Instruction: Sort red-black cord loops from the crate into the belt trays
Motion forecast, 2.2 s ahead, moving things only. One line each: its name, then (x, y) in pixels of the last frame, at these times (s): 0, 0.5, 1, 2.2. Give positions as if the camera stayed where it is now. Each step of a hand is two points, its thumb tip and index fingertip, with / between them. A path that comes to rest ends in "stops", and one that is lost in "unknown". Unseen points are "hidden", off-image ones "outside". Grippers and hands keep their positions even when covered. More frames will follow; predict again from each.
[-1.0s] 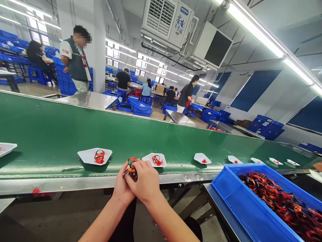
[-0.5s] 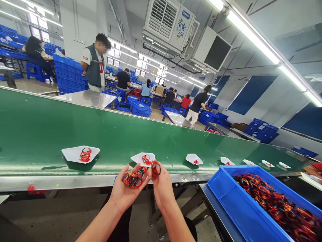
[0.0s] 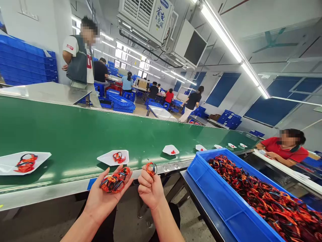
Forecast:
bunch of red-black cord loops: (116, 181) (117, 180) (120, 180) (126, 186)
red-black cord loop: (151, 169) (156, 161) (158, 149) (158, 149)
left hand: (112, 170)/(121, 165) (114, 170)/(122, 166) (116, 170)/(125, 167) (127, 176)/(131, 172)
right hand: (150, 170)/(150, 173) (156, 157)/(155, 163) (151, 161)/(150, 159) (153, 175)/(151, 176)

